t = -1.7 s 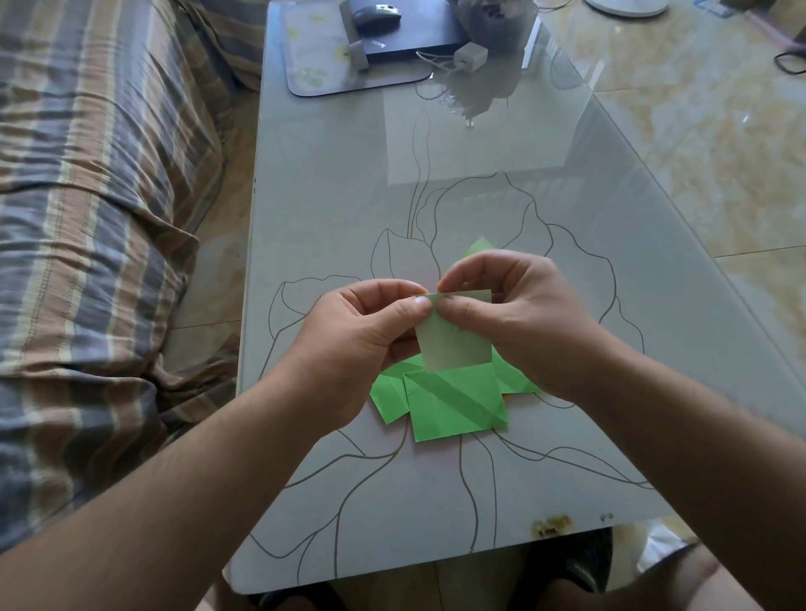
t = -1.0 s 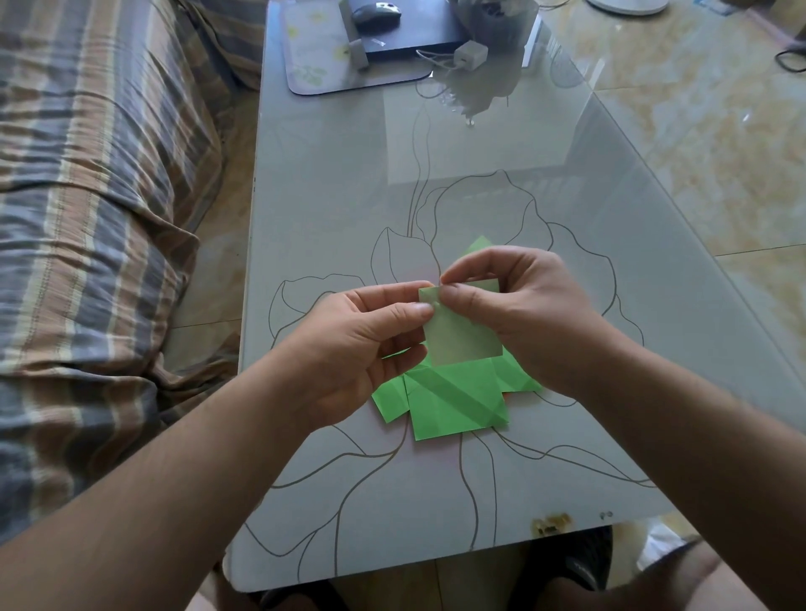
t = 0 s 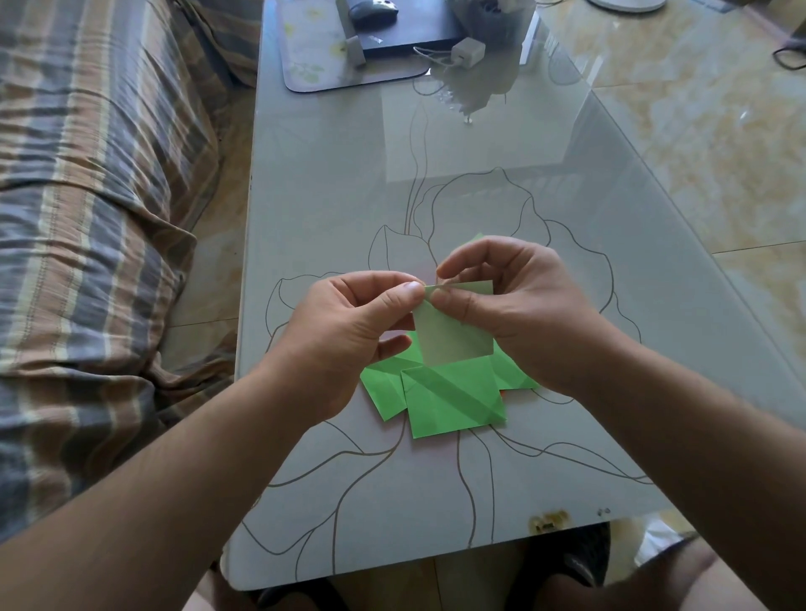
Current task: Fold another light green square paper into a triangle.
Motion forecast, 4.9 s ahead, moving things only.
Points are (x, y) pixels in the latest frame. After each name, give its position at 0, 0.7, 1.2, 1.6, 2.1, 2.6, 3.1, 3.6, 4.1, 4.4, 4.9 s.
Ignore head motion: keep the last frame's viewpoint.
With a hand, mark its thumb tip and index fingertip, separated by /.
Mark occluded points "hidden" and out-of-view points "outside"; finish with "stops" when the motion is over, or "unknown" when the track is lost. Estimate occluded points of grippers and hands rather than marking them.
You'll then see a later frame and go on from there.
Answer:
light green paper: (455, 326) (455, 327) (451, 334) (449, 335) (450, 336) (446, 334) (438, 323) stops
left hand: (417, 293)/(424, 292) (416, 294)/(422, 299) (424, 301)/(426, 293) (422, 303)/(423, 294) (425, 304)/(423, 295) (419, 306)/(417, 294) (409, 298)/(404, 282) (408, 300)/(406, 286) (409, 300)/(407, 290) (419, 310)/(413, 279) (427, 316)/(416, 283)
right hand: (438, 299)/(443, 282) (440, 293)/(441, 283) (440, 297)/(436, 292) (431, 316)/(432, 293) (432, 315)/(429, 279) (433, 322)/(425, 275) (439, 320)/(430, 272) (443, 326)/(430, 272) (447, 330)/(433, 274) (448, 323)/(438, 266) (437, 321)/(437, 270)

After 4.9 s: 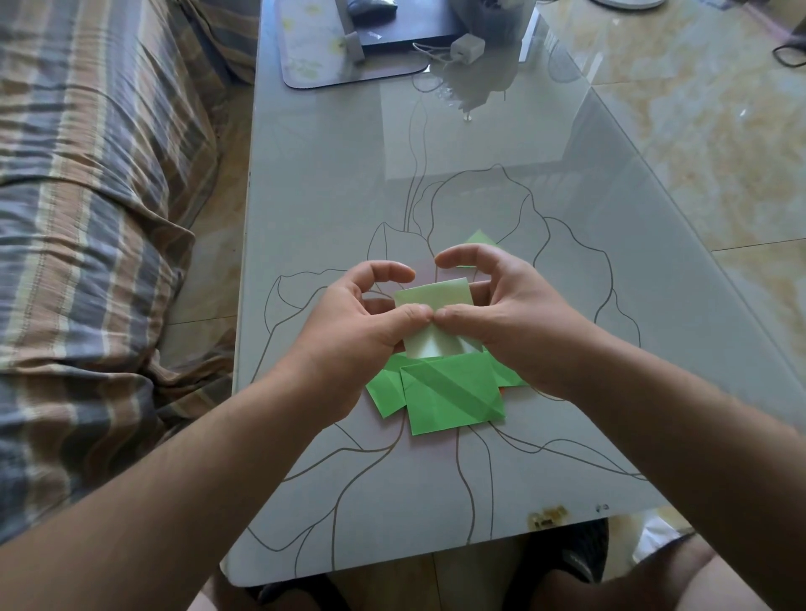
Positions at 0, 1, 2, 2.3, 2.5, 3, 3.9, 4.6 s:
light green paper: (436, 315) (438, 322) (439, 321) (435, 302) (424, 264) (425, 268) (443, 313) (455, 337)
left hand: (426, 313)/(415, 279) (410, 305)/(397, 269) (407, 321)/(431, 301) (413, 312)/(419, 290) (403, 291)/(402, 265) (409, 293)/(400, 267) (412, 295)/(414, 279) (426, 304)/(425, 307)
right hand: (436, 318)/(436, 267) (447, 321)/(438, 259) (443, 322)/(438, 256) (445, 304)/(438, 255) (473, 315)/(441, 253) (442, 276)/(453, 277) (448, 288)/(452, 294) (426, 306)/(433, 304)

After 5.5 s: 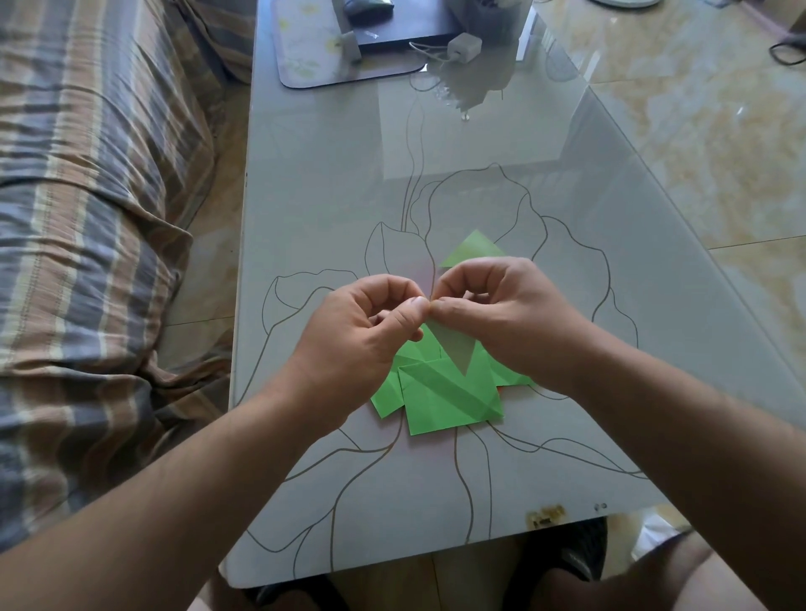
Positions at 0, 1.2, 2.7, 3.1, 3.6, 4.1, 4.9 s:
light green paper: (455, 338) (437, 314) (451, 338) (452, 340) (451, 336) (437, 323) (423, 307)
left hand: (421, 304)/(425, 312) (401, 285)/(405, 294) (415, 309)/(412, 314) (405, 306)/(411, 312) (407, 298)/(411, 309) (404, 289)/(404, 300) (405, 293)/(402, 302)
right hand: (429, 303)/(432, 312) (441, 286)/(442, 298) (440, 308)/(447, 322) (440, 309)/(446, 324) (436, 307)/(447, 320) (437, 300)/(448, 311) (415, 338)/(438, 324)

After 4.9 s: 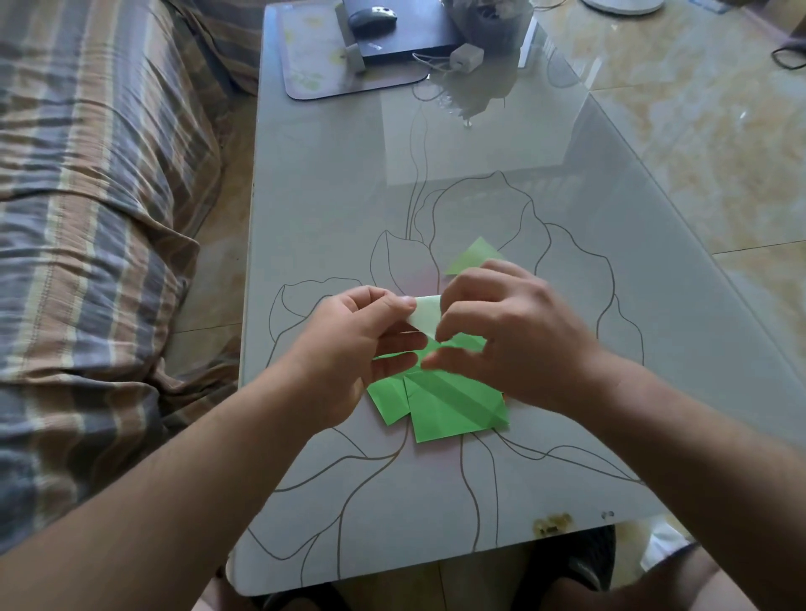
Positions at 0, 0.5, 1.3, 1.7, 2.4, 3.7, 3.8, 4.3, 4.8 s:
light green paper: (428, 315) (445, 330) (443, 347) (436, 332) (432, 326) (442, 330) (447, 335) (444, 352) (443, 343)
left hand: (410, 301)/(407, 311) (437, 340)/(426, 336) (426, 320)/(425, 330) (418, 307)/(420, 315) (406, 300)/(410, 310) (417, 308)/(417, 314) (426, 312)/(423, 317) (430, 334)/(428, 338) (425, 326)/(423, 331)
right hand: (421, 347)/(443, 332) (431, 332)/(436, 331) (432, 328)/(441, 335) (440, 314)/(447, 324) (451, 304)/(456, 320) (468, 302)/(461, 288) (451, 316)/(454, 315) (436, 328)/(445, 336) (443, 321)/(447, 329)

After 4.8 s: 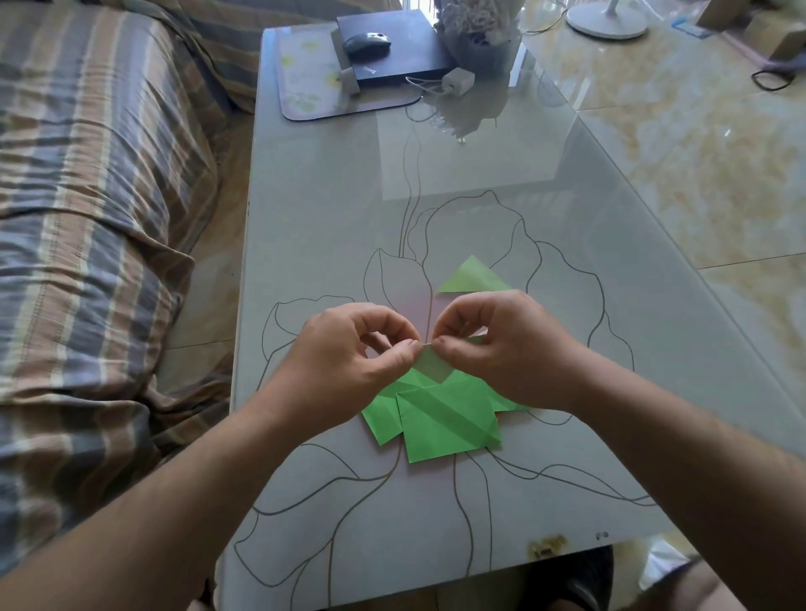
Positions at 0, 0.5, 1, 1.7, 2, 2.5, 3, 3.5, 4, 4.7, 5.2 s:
light green paper: (435, 363) (437, 359) (444, 349) (439, 343) (431, 337) (438, 326) (460, 367) (461, 345) (446, 366) (442, 368) (435, 325)
left hand: (416, 346)/(414, 351) (412, 348)/(410, 349) (405, 338)/(404, 342) (401, 332)/(398, 339) (387, 327)/(384, 337) (392, 322)/(389, 329) (421, 342)/(415, 347) (422, 360)/(409, 331) (409, 336)/(407, 343) (406, 336)/(406, 344) (391, 319)/(391, 332)
right hand: (434, 341)/(438, 350) (438, 337)/(445, 346) (444, 326)/(452, 338) (445, 321)/(452, 333) (459, 319)/(466, 329) (480, 304)/(490, 311) (460, 312)/(456, 322) (467, 323)/(452, 291) (434, 344)/(434, 335) (442, 344)/(443, 351) (459, 321)/(451, 322)

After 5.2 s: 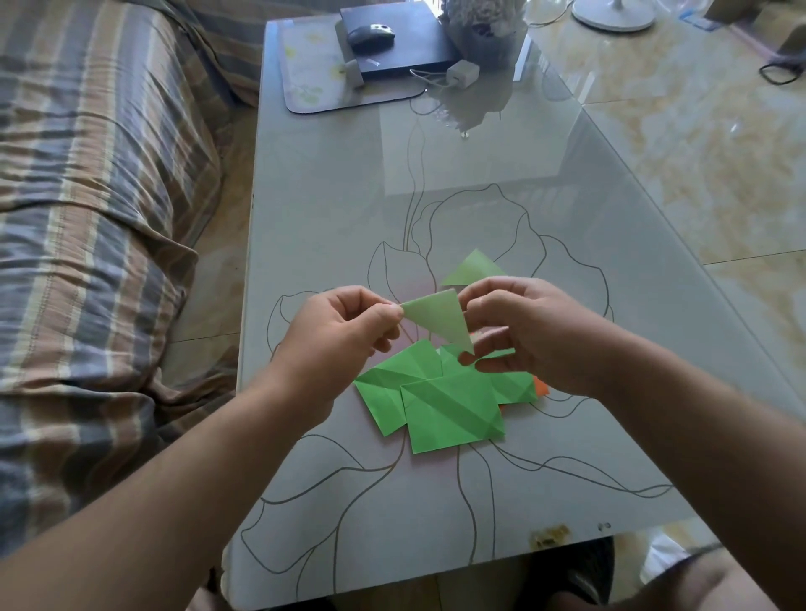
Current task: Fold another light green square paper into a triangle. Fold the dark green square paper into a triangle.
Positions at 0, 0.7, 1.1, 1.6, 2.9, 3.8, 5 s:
light green paper: (442, 315) (438, 351) (409, 309) (447, 310) (539, 271) (553, 270) (553, 270)
dark green square paper: (452, 411) (452, 411) (452, 411) (452, 411) (452, 411) (461, 367) (420, 293)
left hand: (396, 311)/(397, 323) (434, 348)/(436, 334) (425, 313)/(415, 311) (431, 315)/(444, 328) (403, 365)/(406, 348) (465, 406)/(453, 356) (401, 304)/(406, 279)
right hand: (465, 313)/(456, 313) (443, 344)/(441, 336) (435, 329)/(435, 339) (463, 310)/(465, 325) (517, 299)/(534, 260) (461, 408)/(461, 343) (465, 297)/(463, 296)

